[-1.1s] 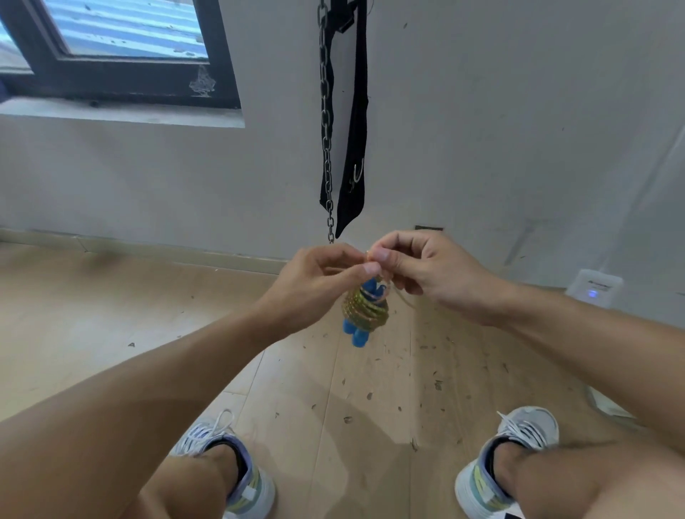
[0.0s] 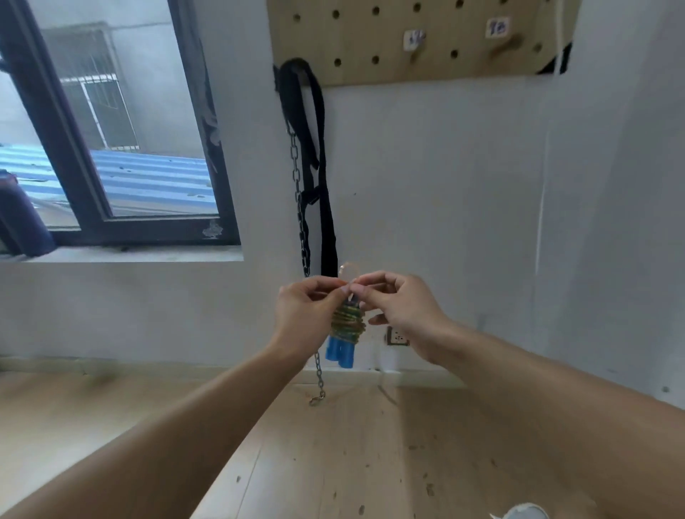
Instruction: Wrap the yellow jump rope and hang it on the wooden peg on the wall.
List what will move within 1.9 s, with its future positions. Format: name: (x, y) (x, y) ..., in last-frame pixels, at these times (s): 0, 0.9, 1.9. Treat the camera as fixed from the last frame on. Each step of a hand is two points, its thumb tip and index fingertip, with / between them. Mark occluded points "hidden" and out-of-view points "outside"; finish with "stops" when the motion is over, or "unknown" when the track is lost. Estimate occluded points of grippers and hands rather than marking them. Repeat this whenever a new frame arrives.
coiled yellow jump rope with blue handles: (347, 324) (393, 10) outside
left hand: (347, 286)/(349, 285) outside outside
right hand: (353, 287)/(352, 287) outside outside

